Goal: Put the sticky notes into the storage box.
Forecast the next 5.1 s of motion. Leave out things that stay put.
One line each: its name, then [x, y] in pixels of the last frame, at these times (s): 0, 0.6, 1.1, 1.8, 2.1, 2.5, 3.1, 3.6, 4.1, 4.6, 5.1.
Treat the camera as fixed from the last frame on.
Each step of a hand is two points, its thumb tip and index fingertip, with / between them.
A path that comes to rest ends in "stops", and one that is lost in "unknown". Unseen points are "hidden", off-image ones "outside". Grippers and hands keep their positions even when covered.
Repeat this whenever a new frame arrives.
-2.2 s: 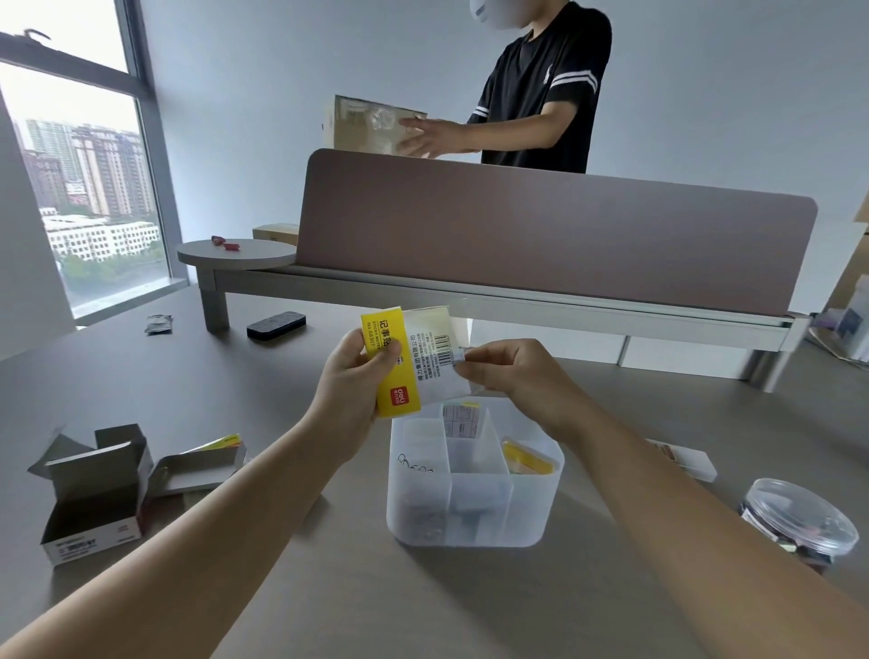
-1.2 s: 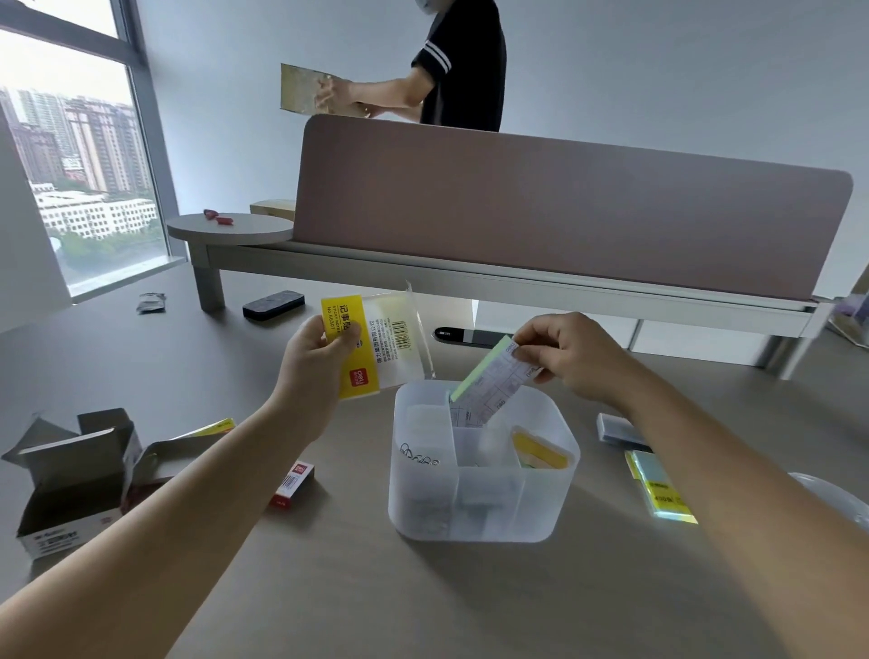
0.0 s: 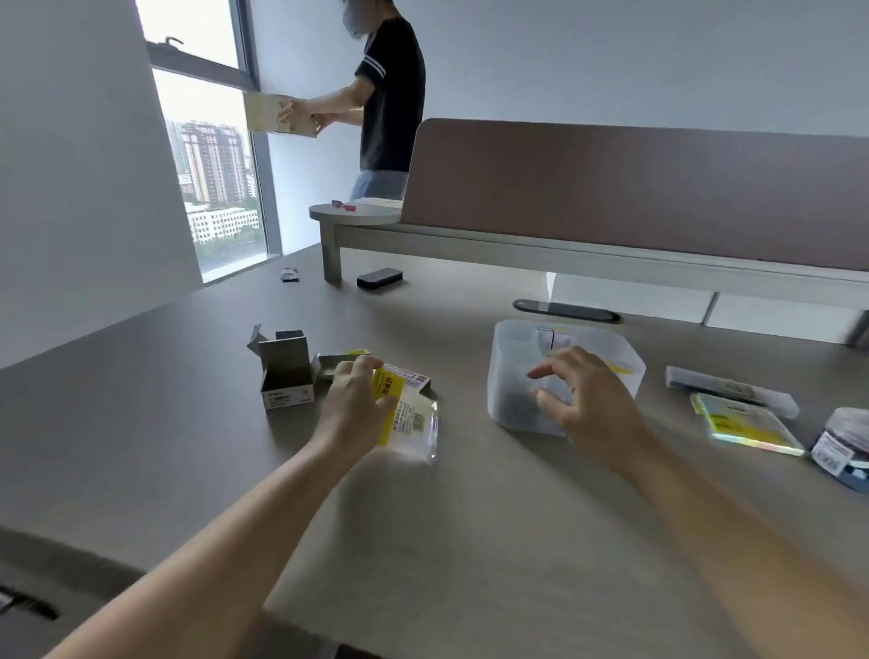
yellow-topped clear sticky note packet: [745, 424] [745, 424] [745, 424] [634, 449] [587, 442] [567, 417] [556, 405] [553, 394] [555, 311] [548, 294] [537, 284]
left hand: [391, 390]/[380, 356] [442, 442]/[411, 391] [579, 501]/[557, 398] [622, 490]/[600, 408] [578, 431]/[576, 430] [553, 400]/[562, 404] [558, 399]/[548, 392] [546, 387]/[541, 380] [545, 303]/[546, 292] [532, 268]/[539, 271] [515, 259]/[525, 266]
right hand: [530, 381]/[523, 364] [566, 478]/[567, 450] [688, 440]/[729, 404] [684, 428]/[659, 423] [625, 422]/[640, 423] [641, 401]/[643, 410] [590, 406]/[619, 406] [625, 395]/[644, 385] [600, 281]/[599, 293] [579, 267]/[584, 276] [569, 258]/[569, 266]

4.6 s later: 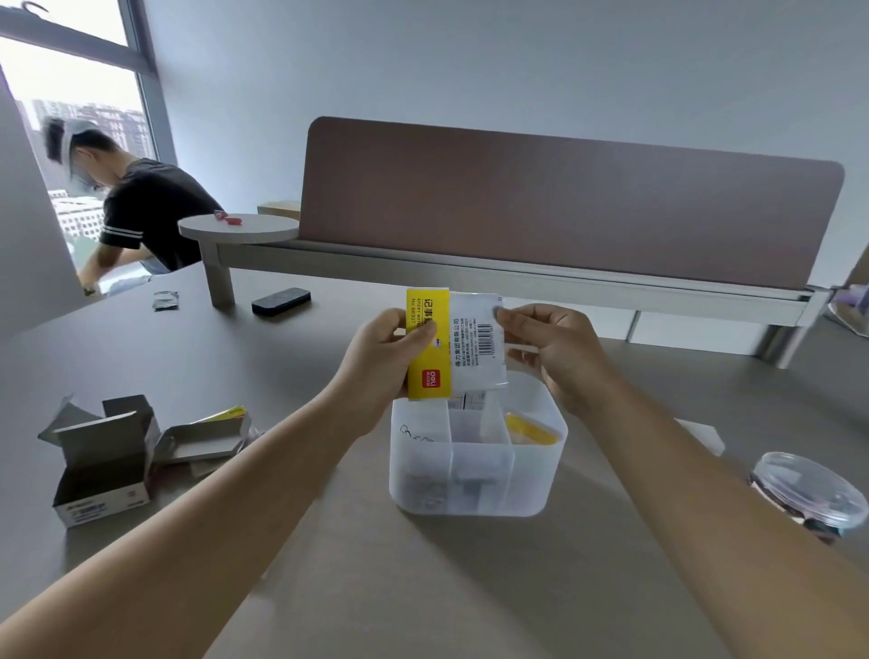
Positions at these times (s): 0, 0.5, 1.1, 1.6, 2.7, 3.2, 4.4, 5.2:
yellow-topped clear sticky note packet: [455, 342] [443, 327] [441, 327] [417, 327] [384, 343] [409, 343] [392, 329] [384, 331]
blue sticky note pad: hidden hidden [466, 317] [477, 303] [467, 390] [453, 393] stops
pink sticky note pad: hidden hidden hidden hidden hidden hidden [454, 334] [475, 366]
left hand: [431, 315]/[439, 320] [412, 302]/[424, 311] [414, 301]/[425, 301] [392, 303]/[397, 308] [360, 319]/[365, 323] [389, 318]/[391, 323] [373, 312]/[379, 312] [359, 313]/[367, 313]
right hand: [487, 311]/[493, 324] [477, 298]/[478, 308] [467, 298]/[465, 309] [496, 291]/[494, 300] [455, 374]/[458, 375] [456, 330]/[458, 328] [471, 318]/[469, 326] [480, 330]/[478, 344]

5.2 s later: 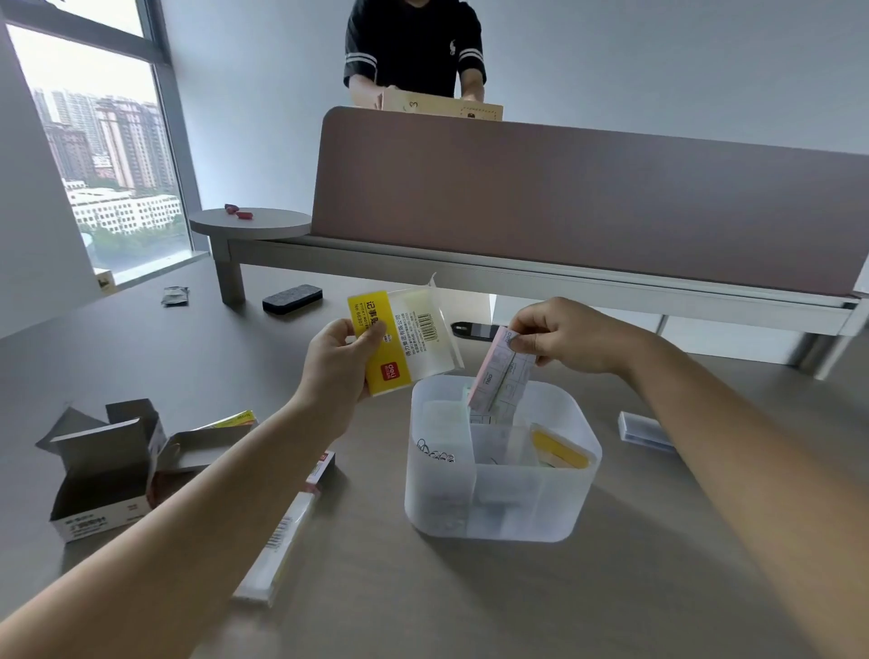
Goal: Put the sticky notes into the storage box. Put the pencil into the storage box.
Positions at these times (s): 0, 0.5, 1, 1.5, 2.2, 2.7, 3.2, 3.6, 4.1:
yellow-topped clear sticky note packet: [402, 337] [400, 341] [374, 376] [298, 498] [261, 529] [301, 531] stops
pink sticky note pad: [500, 376] [498, 410] [485, 431] stops
clear plastic pencil case: [646, 432] [646, 432] [646, 432] [646, 432] [646, 432] [646, 432] [693, 514] outside outside
left hand: [376, 317]/[385, 317] [375, 320]/[382, 323] [347, 350]/[349, 356] [275, 462]/[263, 445] [338, 624]/[310, 494] outside/[456, 485] outside/[463, 489] outside/[466, 507] [491, 621]/[486, 552]
right hand: [506, 339]/[503, 352] [490, 381]/[494, 386] [477, 428]/[476, 388] [481, 559]/[486, 449] outside/[503, 566] [624, 499]/[653, 448] [645, 487]/[651, 458] [685, 608]/[683, 559] [543, 657]/[525, 617]

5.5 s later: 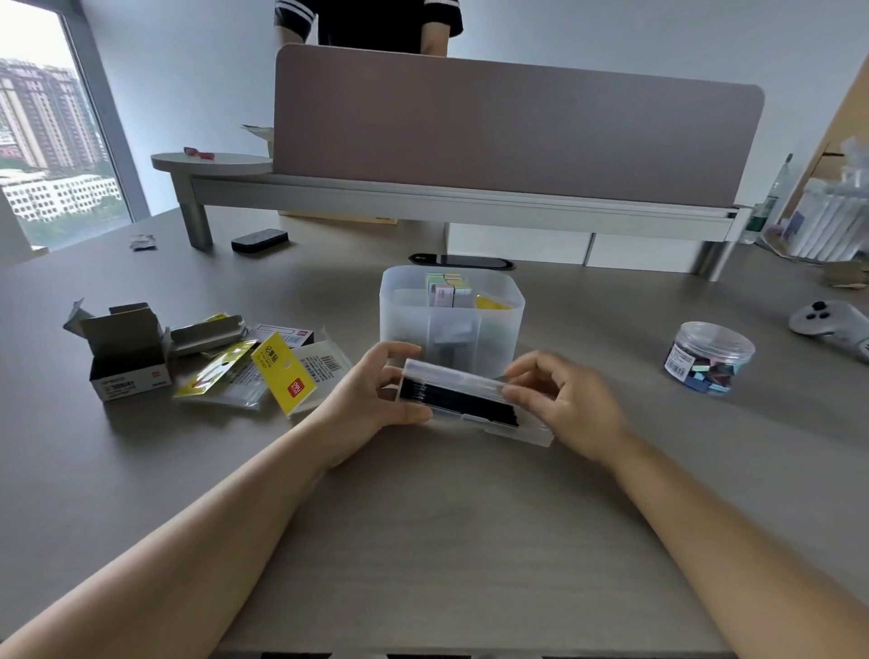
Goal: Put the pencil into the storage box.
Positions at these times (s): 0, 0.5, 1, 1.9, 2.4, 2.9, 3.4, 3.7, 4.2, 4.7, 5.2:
clear plastic pencil case: [475, 402] [478, 398] [470, 382] [468, 379] [467, 379] [468, 380] [463, 387] [456, 367] [373, 307] [342, 306] [347, 310]
bunch of black pencils: [459, 402] [462, 408] [461, 398] [459, 401] [456, 403] [464, 395] [467, 375] [479, 312] [455, 187] [412, 240] [399, 267]
left hand: [430, 411]/[429, 350] [432, 418]/[432, 326] [434, 415]/[429, 319] [436, 416]/[426, 321] [435, 418]/[426, 323] [438, 420]/[431, 325] [433, 414]/[425, 322] [422, 394]/[407, 304] [344, 351]/[326, 258] [288, 344]/[304, 271] [289, 345]/[305, 274]
right hand: [495, 389]/[504, 381] [505, 359]/[513, 361] [460, 413]/[468, 380] [458, 414]/[461, 388] [455, 415]/[453, 387] [459, 423]/[476, 403] [465, 419]/[486, 400] [452, 327]/[459, 347] [432, 184]/[424, 205] [389, 266]/[391, 271] [383, 276]/[390, 260]

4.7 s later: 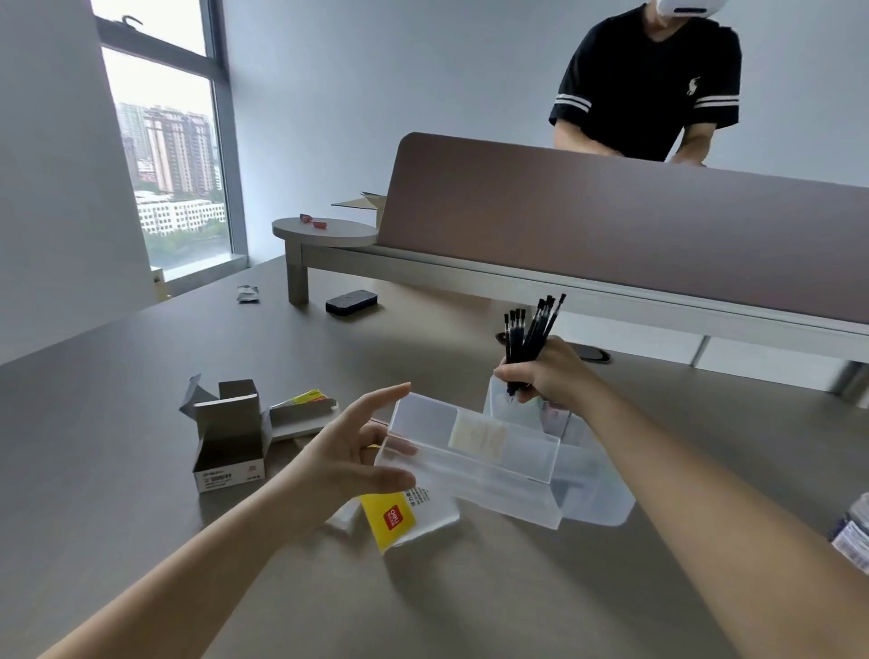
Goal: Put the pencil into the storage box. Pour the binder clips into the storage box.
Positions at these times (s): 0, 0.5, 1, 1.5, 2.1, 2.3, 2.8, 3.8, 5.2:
clear plastic pencil case: [470, 457] [471, 457] [409, 447] [378, 458] [388, 476] stops
bunch of black pencils: [527, 351] [509, 379] stops
clear jar of binder clips: [853, 535] [853, 535] [853, 535] [853, 535] [853, 535] [853, 535] [830, 531] [578, 520] [600, 523]
clear round jar lid: outside outside outside outside outside outside [847, 513] [612, 512] [643, 518]
left hand: [413, 507]/[420, 389] [412, 505]/[419, 390] [360, 488]/[338, 378] [352, 496]/[308, 440] outside/[550, 547] outside/[635, 570] outside/[659, 572] [623, 614]/[595, 505] [619, 616]/[604, 523]
right hand: [495, 372]/[496, 377] [489, 384]/[497, 365] [535, 376]/[539, 348] [465, 585]/[474, 508] [674, 629]/[670, 566] [840, 609]/[867, 553] [823, 551]/[864, 518] [589, 553]/[599, 472] [635, 572]/[636, 484]

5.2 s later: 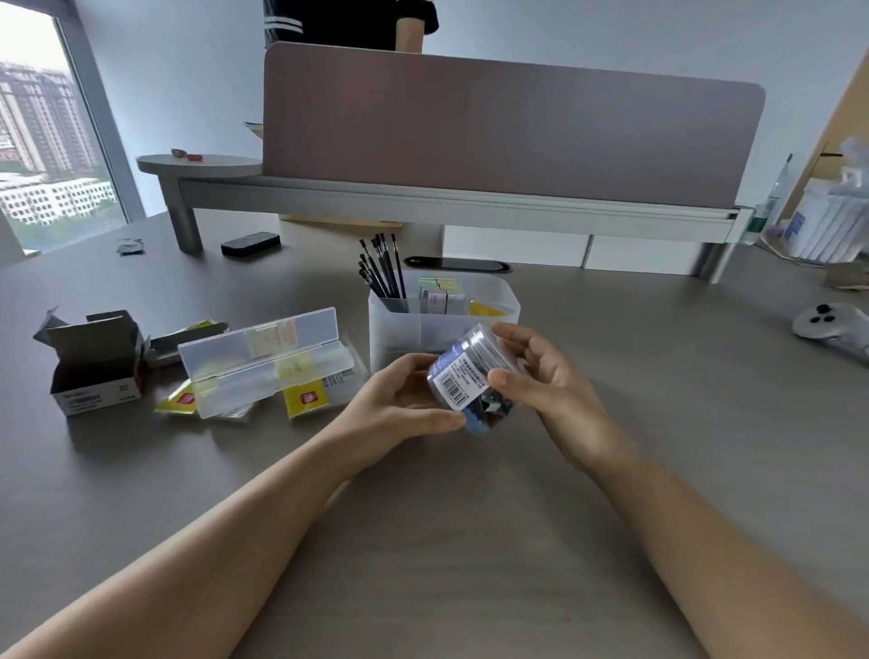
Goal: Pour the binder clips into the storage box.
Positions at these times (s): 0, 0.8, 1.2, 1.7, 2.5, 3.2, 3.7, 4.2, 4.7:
clear jar of binder clips: [474, 379] [464, 385] [462, 381] [474, 363] [489, 263] [480, 241] [477, 248] [478, 245] [478, 239]
clear round jar lid: [493, 353] [515, 357] [576, 397] [565, 422] stops
left hand: [470, 428]/[462, 364] [445, 434]/[449, 376] [439, 420]/[448, 369] [467, 419]/[465, 360] [487, 231]/[485, 249] [477, 223]/[476, 215] [470, 236]/[469, 210] [476, 248]/[478, 205] [482, 252]/[483, 200]
right hand: [474, 384]/[485, 326] [507, 404]/[499, 315] [552, 412]/[555, 350] [534, 348]/[516, 336] [550, 263]/[553, 261] [501, 262]/[488, 268] [508, 233]/[491, 235] [503, 230]/[487, 234] [504, 237]/[488, 227]

